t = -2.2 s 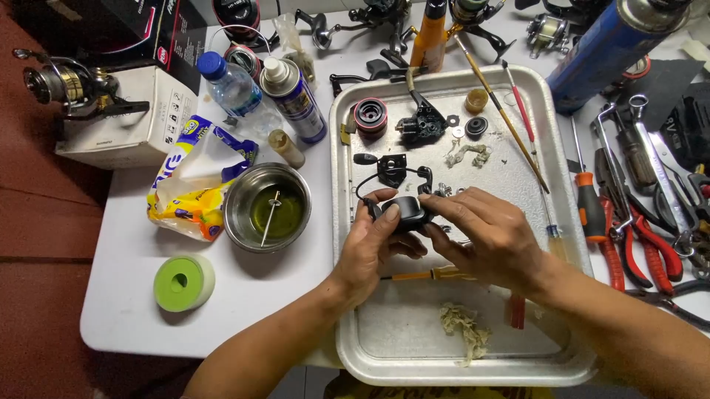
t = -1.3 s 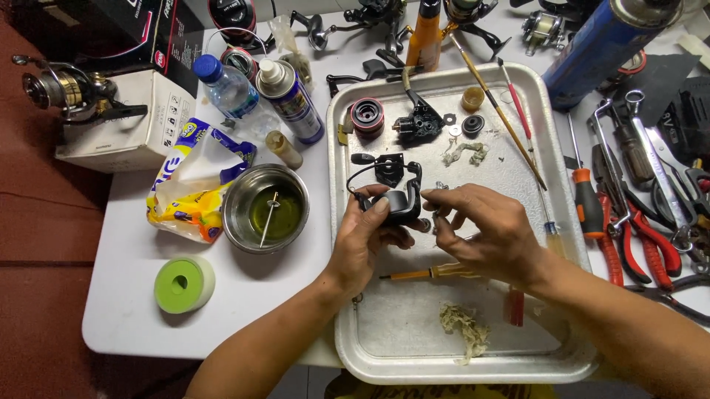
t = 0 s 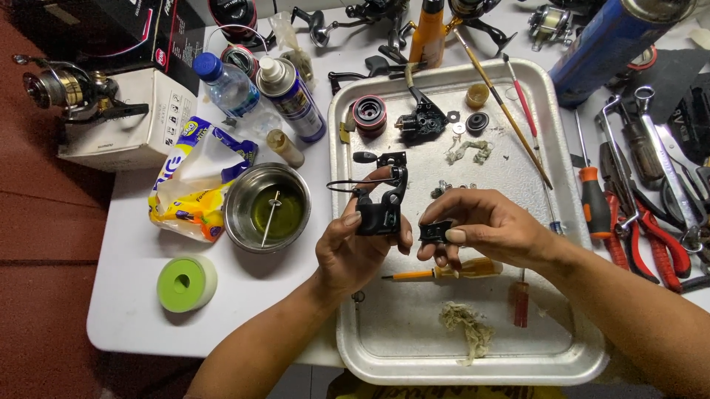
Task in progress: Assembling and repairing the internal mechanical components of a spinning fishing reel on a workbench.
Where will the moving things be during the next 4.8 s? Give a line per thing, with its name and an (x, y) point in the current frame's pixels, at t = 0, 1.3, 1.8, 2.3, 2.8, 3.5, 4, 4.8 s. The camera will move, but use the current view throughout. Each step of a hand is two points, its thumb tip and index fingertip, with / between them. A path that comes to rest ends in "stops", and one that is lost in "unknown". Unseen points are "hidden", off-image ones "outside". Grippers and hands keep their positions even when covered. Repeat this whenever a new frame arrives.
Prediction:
black reel rotor with bail wire: (378, 213) (370, 199) (393, 220) (423, 226) (423, 230) (425, 234) (425, 233) (418, 233)
small black rotor arm cover: (435, 232) (428, 196) (420, 204) stops
left hand: (352, 218)/(387, 168) (343, 201)/(371, 163) (367, 233)/(401, 176) (400, 235)/(421, 197) (415, 246)/(421, 192) (416, 256)/(429, 195) (416, 261)/(420, 190) (413, 262)/(414, 181)
right hand: (450, 232)/(421, 220) (435, 210)/(426, 192) (442, 213)/(431, 185) (429, 252)/(431, 223) (422, 256)/(425, 230) (430, 258)/(423, 229) (426, 261)/(415, 228) (424, 257)/(432, 243)

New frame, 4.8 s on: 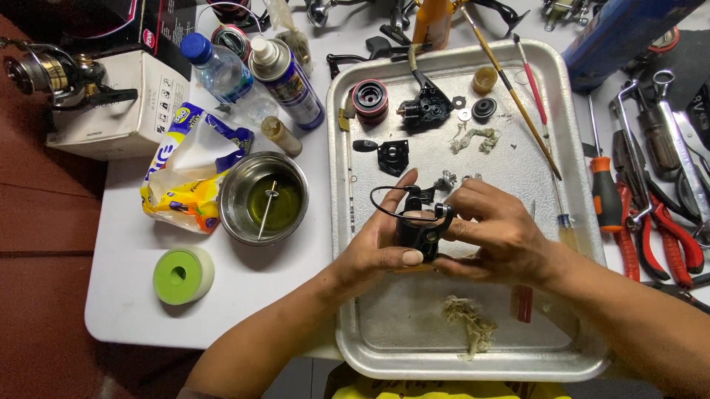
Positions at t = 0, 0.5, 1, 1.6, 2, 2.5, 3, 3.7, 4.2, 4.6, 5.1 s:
black reel rotor with bail wire: (419, 228) (421, 227) (422, 224) (421, 226) (393, 199) (373, 183) (363, 178) (376, 198) (380, 203) (373, 193) (385, 208)
yellow-orange screwdriver: (419, 268) (419, 268) (419, 268) (419, 268) (419, 268) (441, 268) (489, 195) (432, 266) (443, 271) stops
left hand: (415, 260)/(416, 173) (414, 258)/(419, 173) (413, 250)/(423, 180) (420, 253)/(428, 177) (396, 226)/(400, 168) (381, 206)/(374, 156) (375, 197)/(362, 149) (364, 216)/(395, 156) (374, 228)/(400, 165) (376, 218)/(383, 153) (422, 232)/(370, 152)
right hand: (426, 254)/(435, 239) (421, 254)/(422, 229) (425, 251)/(418, 214) (426, 252)/(417, 215) (431, 232)/(430, 175) (448, 278)/(456, 260) (509, 222)/(499, 190) (447, 277)/(440, 258) (452, 247)/(460, 219) (511, 200)/(523, 165) (515, 183)/(528, 152)

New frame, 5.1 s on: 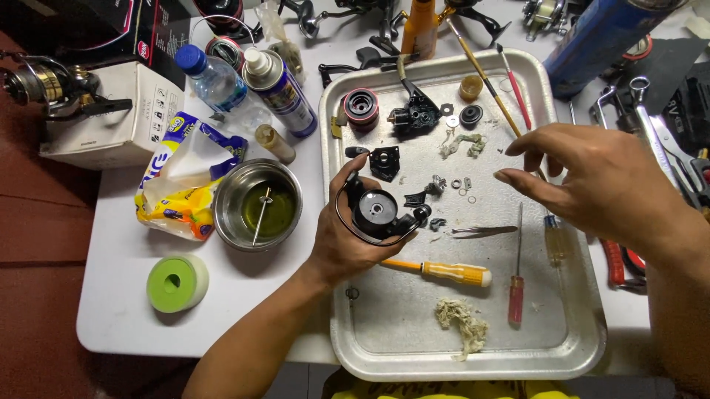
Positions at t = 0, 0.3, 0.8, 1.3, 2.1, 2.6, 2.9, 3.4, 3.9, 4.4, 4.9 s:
black reel rotor with bail wire: (377, 211) (378, 212) (372, 207) (388, 218) (406, 218) (404, 218) (372, 186) (381, 194) (394, 211) (401, 211) (400, 208)
metal tweezers: (485, 232) (485, 232) (485, 232) (485, 232) (485, 232) (485, 232) (485, 232) (472, 205) (424, 226) stops
left hand: (413, 234)/(362, 157) (413, 238)/(366, 160) (401, 235)/(376, 163) (421, 256)/(377, 177) (381, 215)/(425, 198) (417, 251)/(406, 188) (386, 206)/(376, 167) (367, 194)/(391, 181) (398, 209)/(400, 187) (411, 222)/(398, 191) (413, 222)/(399, 188)
right hand: (501, 184)/(513, 155) (500, 187)/(511, 158) (500, 194)/(509, 160) (433, 275)/(422, 214) (451, 215)/(437, 193) (429, 223)/(419, 208) (483, 224)/(487, 195) (472, 217)/(485, 206) (438, 227)/(426, 218) (437, 232)/(436, 226) (433, 230)/(431, 228)

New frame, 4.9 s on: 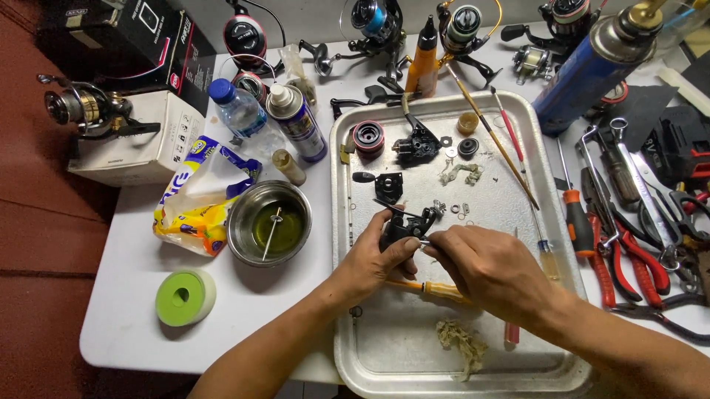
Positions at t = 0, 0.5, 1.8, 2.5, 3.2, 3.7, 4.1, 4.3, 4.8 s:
black reel rotor with bail wire: (404, 228) (401, 227) (410, 238) (414, 242) (411, 240) (409, 238) (411, 240) (413, 240) (374, 216)
metal tweezers: (428, 244) (419, 240) (428, 240) (433, 248) (436, 249) (425, 245) (427, 245) (429, 246) (481, 228)
left hand: (416, 241)/(402, 210) (409, 237)/(399, 209) (410, 234)/(416, 223) (408, 249)/(422, 225) (419, 251)/(420, 222) (405, 240)/(421, 221) (397, 241)/(425, 223) (396, 246)/(426, 222) (393, 231)/(373, 177)
right hand: (435, 248)/(432, 247) (426, 245)/(422, 242) (436, 254)/(435, 253) (439, 266)/(441, 256) (435, 266)/(443, 262) (425, 263)/(430, 253) (432, 264)/(435, 253) (434, 266)/(435, 254) (480, 245)/(490, 227)

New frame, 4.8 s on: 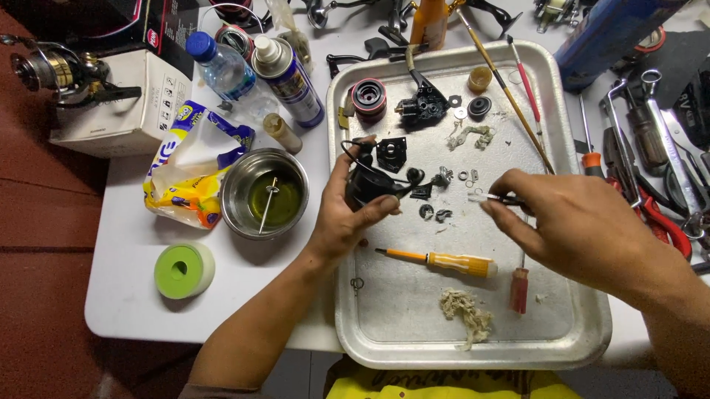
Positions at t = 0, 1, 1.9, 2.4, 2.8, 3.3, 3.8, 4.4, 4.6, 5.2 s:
black reel rotor with bail wire: (374, 186) (398, 198) (407, 198) (411, 202) (410, 201) (413, 201) (399, 198) (434, 205) (473, 175) (468, 183)
metal tweezers: (495, 199) (470, 303) (470, 260) (422, 220) (423, 220) (425, 221) (441, 257) (460, 298) stops
left hand: (395, 203)/(373, 142) (384, 203)/(392, 168) (395, 210)/(407, 170) (399, 216)/(414, 174) (397, 217)/(418, 185) (398, 215)/(417, 173) (421, 230)/(381, 147) (445, 253)/(389, 173) (448, 268)/(438, 243) (461, 313)/(453, 295)
right hand: (490, 216)/(501, 196) (468, 313)/(492, 311) (464, 277)/(465, 260) (433, 234)/(438, 223) (434, 234)/(437, 221) (433, 229)/(441, 228) (450, 294)/(454, 297) (480, 214)/(488, 218) (532, 169)/(543, 182) (520, 170)/(525, 176)

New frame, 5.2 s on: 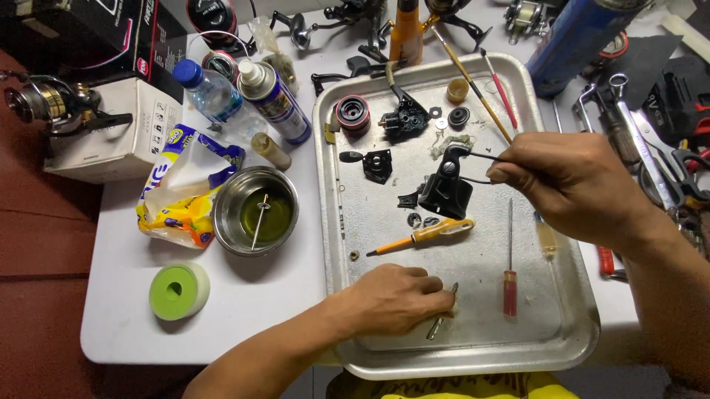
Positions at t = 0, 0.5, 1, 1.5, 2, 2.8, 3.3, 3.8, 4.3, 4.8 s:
black reel rotor with bail wire: (446, 191) (435, 215) (390, 238) (380, 227) (373, 227) (366, 225) stops
dark-handled screwdriver: (615, 136) (615, 136) (615, 136) hidden hidden (489, 230) (486, 236) (487, 243) (481, 244) (479, 243)
left hand: (449, 317)/(442, 300) (398, 269)/(401, 241) (384, 247)/(391, 181) (375, 232)/(385, 179) (366, 231)/(378, 177) (377, 231)/(358, 177) (383, 232)/(360, 180) (392, 236)/(356, 175) stops
right hand: (493, 176)/(499, 182) (481, 197)/(472, 192) (428, 218)/(413, 212) (579, 108)/(600, 108) (592, 132)/(641, 128) (481, 244)/(478, 234) (477, 247)/(472, 240) (477, 254)/(473, 244) (472, 257)/(462, 238) (467, 259)/(458, 239)

